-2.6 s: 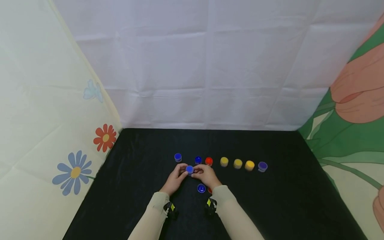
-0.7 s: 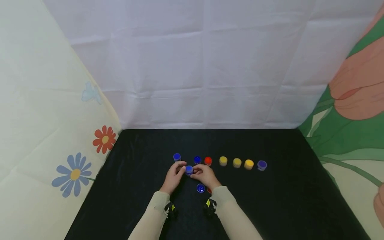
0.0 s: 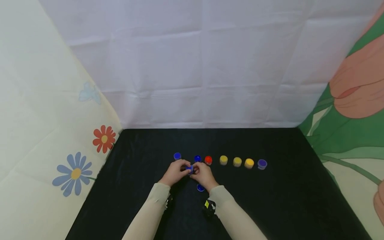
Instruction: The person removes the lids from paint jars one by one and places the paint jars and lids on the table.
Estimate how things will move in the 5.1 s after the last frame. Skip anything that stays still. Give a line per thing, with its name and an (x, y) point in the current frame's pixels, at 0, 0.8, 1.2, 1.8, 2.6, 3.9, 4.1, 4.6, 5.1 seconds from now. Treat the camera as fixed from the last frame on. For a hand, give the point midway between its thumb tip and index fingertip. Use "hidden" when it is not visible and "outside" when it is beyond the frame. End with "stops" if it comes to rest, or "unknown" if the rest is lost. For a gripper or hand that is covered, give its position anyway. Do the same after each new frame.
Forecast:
bright blue paint jar: (191, 171) (190, 171) (189, 169) (189, 167) (188, 167) (189, 161) stops
blue paint jar lid: (190, 168) (186, 165) (178, 167) (187, 215) (171, 237) (192, 190) (192, 190) (193, 189) hidden
left hand: (199, 170) (195, 165) (189, 166) (198, 187) (189, 239) (201, 190) (201, 189) (199, 186) (183, 164)
right hand: (198, 173) (197, 172) (196, 170) (196, 168) (197, 168) (198, 165) (198, 165) (198, 166) (190, 167)

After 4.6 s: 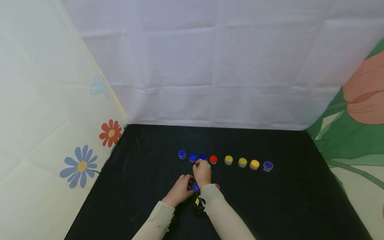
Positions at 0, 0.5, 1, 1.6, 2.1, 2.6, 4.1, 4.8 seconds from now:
dark blue paint jar: (182, 156) (182, 156) (182, 156) (180, 166) (180, 169) stops
dark blue paint jar lid: (182, 153) (182, 153) (182, 153) (180, 164) (180, 166) stops
left hand: (203, 185) (187, 162) (186, 156) (184, 163) (186, 165) stops
right hand: (203, 165) (194, 166) (193, 163) (192, 168) (191, 171) stops

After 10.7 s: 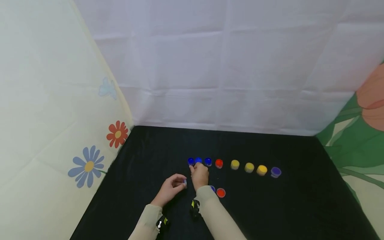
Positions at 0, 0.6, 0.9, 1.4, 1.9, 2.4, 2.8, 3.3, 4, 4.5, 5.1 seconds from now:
dark blue paint jar lid: (185, 183) (190, 189) stops
yellow paint jar with lid: (235, 165) (235, 165) (235, 165) (235, 165) (235, 165) (235, 165) (235, 165) (235, 165) (236, 176) stops
left hand: (194, 182) (196, 190) (195, 191) (195, 190) (195, 189) (216, 180) (240, 172) (245, 166) (242, 177) stops
right hand: (199, 168) (199, 169) (199, 170) (198, 171) (198, 175) (229, 179) (246, 175) (249, 171) (250, 180) (249, 184) (247, 184)

